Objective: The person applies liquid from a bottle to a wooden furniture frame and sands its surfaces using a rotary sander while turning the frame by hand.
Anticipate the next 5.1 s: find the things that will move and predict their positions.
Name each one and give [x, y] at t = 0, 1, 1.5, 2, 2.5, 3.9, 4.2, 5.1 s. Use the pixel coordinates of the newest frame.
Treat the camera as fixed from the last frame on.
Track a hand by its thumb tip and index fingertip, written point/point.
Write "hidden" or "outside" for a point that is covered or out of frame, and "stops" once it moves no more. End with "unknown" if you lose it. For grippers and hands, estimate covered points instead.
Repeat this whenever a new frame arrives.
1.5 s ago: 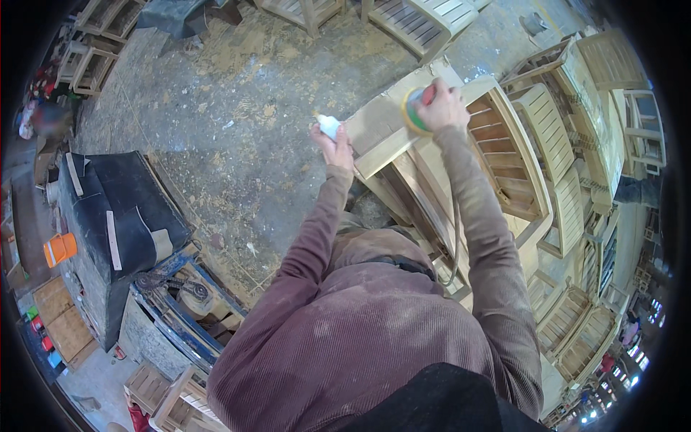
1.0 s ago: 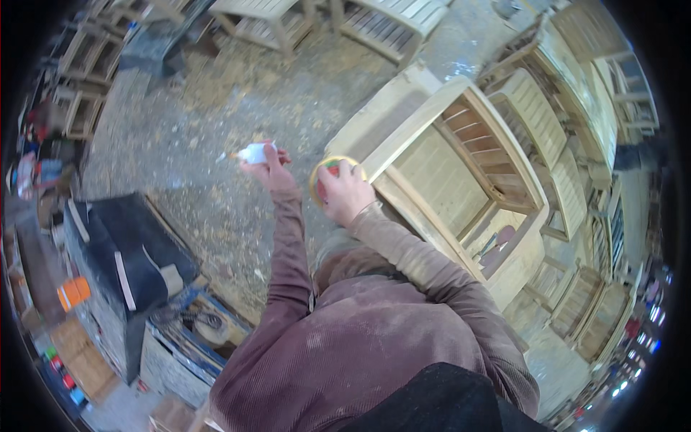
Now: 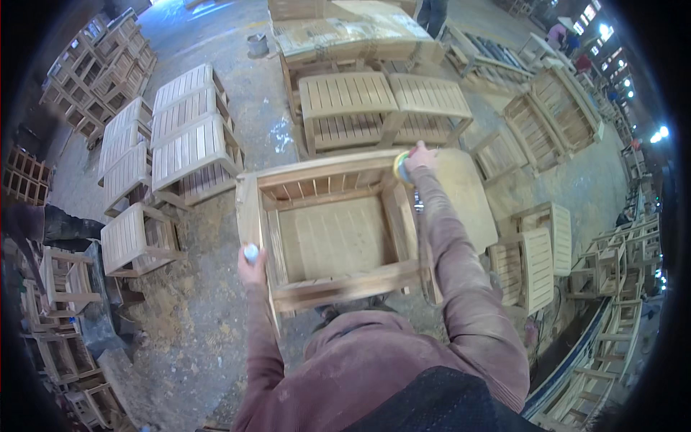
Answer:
red rotary sander with yellow-green pad: [406, 166] [390, 228] [387, 210] [399, 231] [419, 242] [292, 318] [298, 322] [287, 258]
small white squeeze bottle: [252, 253] [231, 243] [230, 242] [230, 241] [234, 236] [253, 260] [250, 261] [248, 264]
slatted wooden table frame: [335, 232] [350, 229] [352, 226] [352, 231] [353, 235] [331, 251] [324, 250] [308, 228]
left hand: [261, 250]/[251, 245] [242, 234]/[232, 233] [239, 234]/[231, 236] [241, 233]/[231, 235] [245, 229]/[233, 233] [263, 257]/[252, 246] [260, 260]/[250, 248] [256, 260]/[247, 257]
right hand: [408, 158]/[414, 148] [392, 230]/[390, 218] [387, 212]/[383, 203] [400, 242]/[394, 237] [427, 241]/[432, 230] [298, 322]/[289, 305] [302, 321]/[290, 307] [285, 255]/[277, 246]

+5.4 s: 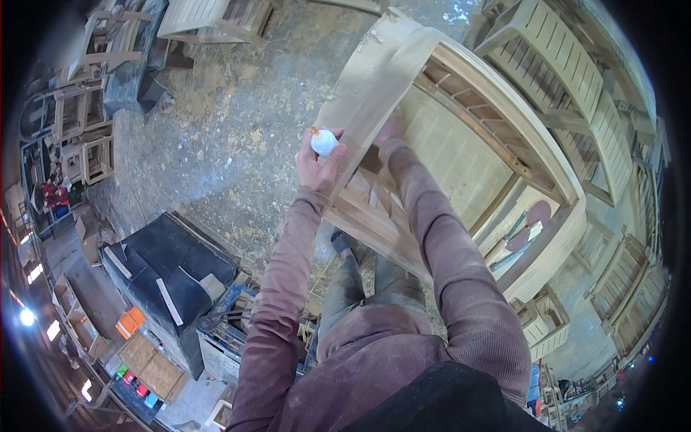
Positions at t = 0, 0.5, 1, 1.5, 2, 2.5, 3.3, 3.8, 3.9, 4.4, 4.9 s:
red rotary sander with yellow-green pad: [400, 154] [421, 167] [449, 185] [405, 318] [460, 370] [463, 393] [463, 403] outside outside [478, 403] [620, 284]
small white squeeze bottle: [323, 141] [346, 135] [342, 134] [454, 312] [477, 383] [463, 411] [468, 423] outside outside [491, 301] [493, 241]
slatted wooden table frame: [448, 167] [470, 179] [473, 202] [492, 266] [490, 202] [489, 209] [488, 269] [468, 393] [468, 393] [489, 354] [481, 324]
left hand: [347, 144]/[336, 130] [371, 139]/[363, 127] [349, 139]/[338, 122] [443, 313]/[467, 310] [519, 270]/[526, 232] [524, 262]/[528, 224] [424, 212]/[464, 207] outside/[533, 426] outside/[517, 428] [470, 326]/[507, 305] [486, 266]/[507, 231]
right hand: [370, 111]/[375, 106] [381, 136]/[384, 123] [445, 200]/[470, 174] [399, 326]/[429, 321] [443, 369]/[477, 382] [449, 390]/[469, 408] [453, 396]/[475, 422] [443, 430]/outside [430, 431]/outside [473, 406]/[502, 403] [637, 289]/[647, 273]

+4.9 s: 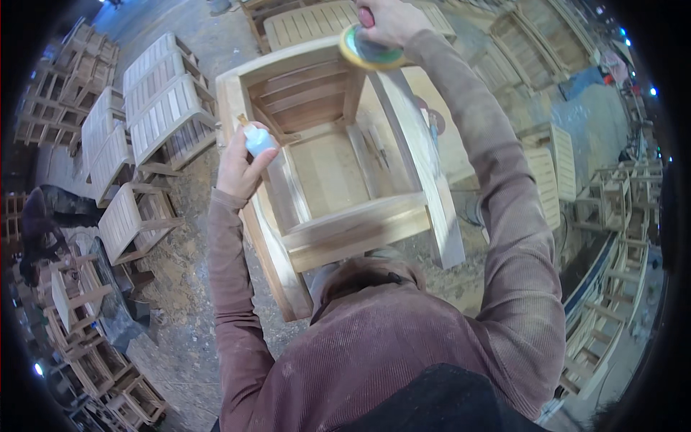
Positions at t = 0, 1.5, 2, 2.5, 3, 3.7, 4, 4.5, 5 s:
red rotary sander with yellow-green pad: [373, 41] [211, 134] [276, 275] [463, 224] [334, 291] [393, 243] [378, 247] [316, 252] [375, 288]
small white squeeze bottle: [259, 140] [150, 178] [270, 117] [280, 124] [282, 123] [257, 122] [254, 119] [265, 115] [271, 116]
slatted wooden table frame: [335, 167] [328, 156] [332, 168] [326, 175] [336, 177] [344, 191] [341, 189] [339, 194] [345, 179]
left hand: [272, 149]/[264, 132] [150, 173]/[148, 157] [276, 120]/[273, 103] [295, 132]/[276, 113] [293, 132]/[279, 115] [269, 125]/[262, 109] [258, 119]/[253, 105] [275, 118]/[266, 103] [283, 121]/[277, 101]
right hand: [369, 23]/[372, 12] [197, 130]/[189, 114] [284, 279]/[270, 260] [469, 226]/[478, 198] [354, 303]/[346, 273] [393, 236]/[401, 227] [375, 238]/[385, 227] [316, 264]/[315, 247] [374, 297]/[391, 279]

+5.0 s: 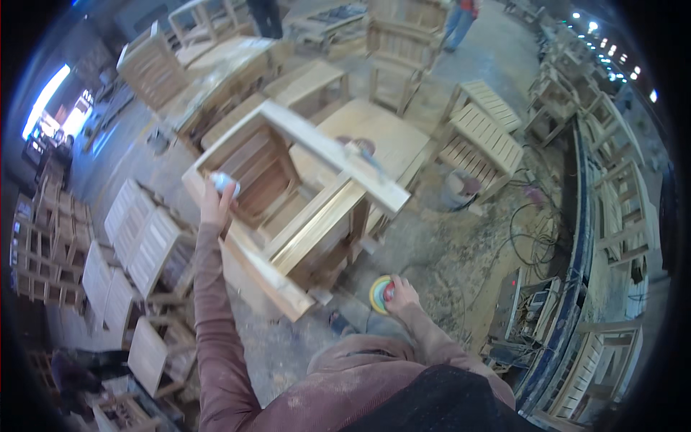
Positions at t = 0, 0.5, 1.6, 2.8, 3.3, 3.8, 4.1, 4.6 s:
red rotary sander with yellow-green pad: [384, 294] [438, 251] hidden [447, 219] [425, 195] [425, 175] [432, 155] [421, 142]
small white squeeze bottle: [223, 185] [439, 186] hidden [474, 194] [452, 166] [442, 149] [447, 133] [443, 115]
slatted wooden table frame: [294, 205] [295, 190] [295, 190] [295, 190] [279, 184] [277, 190] [271, 180] [300, 190]
left hand: [232, 183]/[224, 175] [436, 197]/[442, 174] [549, 206]/[590, 155] [503, 245]/[496, 252] [351, 162]/[330, 127] [331, 141]/[307, 145] [310, 138]/[298, 139] [231, 235]/[241, 227]
right hand: [388, 301]/[393, 278] [443, 267]/[448, 233] [464, 237]/[476, 210] [452, 237]/[464, 193] [430, 210]/[439, 167] [432, 187]/[433, 149] [439, 168]/[438, 134] [426, 157]/[432, 116]

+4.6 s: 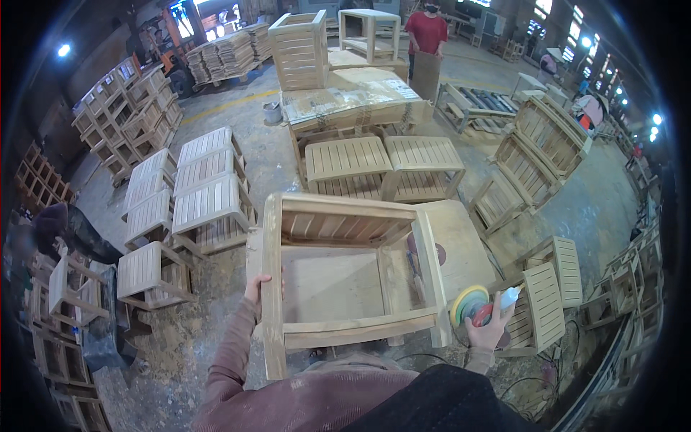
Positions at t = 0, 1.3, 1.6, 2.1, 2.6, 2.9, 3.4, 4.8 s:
red rotary sander with yellow-green pad: [474, 309] [475, 317] [482, 313] [476, 324] [479, 335] [483, 310] [469, 309] [399, 312]
small white squeeze bottle: [509, 297] [507, 311] [513, 309] [506, 322] [509, 330] [512, 304] [499, 297] [271, 268]
slatted wooden table frame: [351, 275] [333, 277] [335, 276] [328, 282] [313, 292] [319, 287] [316, 289] [318, 278]
left hand: [269, 276]/[282, 272] [405, 278]/[395, 278] [397, 278]/[388, 278] [394, 286]/[382, 287] [393, 291]/[375, 292] [400, 286]/[379, 287] [399, 284]/[376, 285] [282, 271]/[270, 262]
right hand: [469, 323]/[500, 293] [471, 329]/[499, 304] [479, 326]/[505, 302] [473, 336]/[501, 314] [476, 344]/[504, 322] [478, 322]/[505, 295] [468, 323]/[493, 294] [399, 321]/[411, 296]

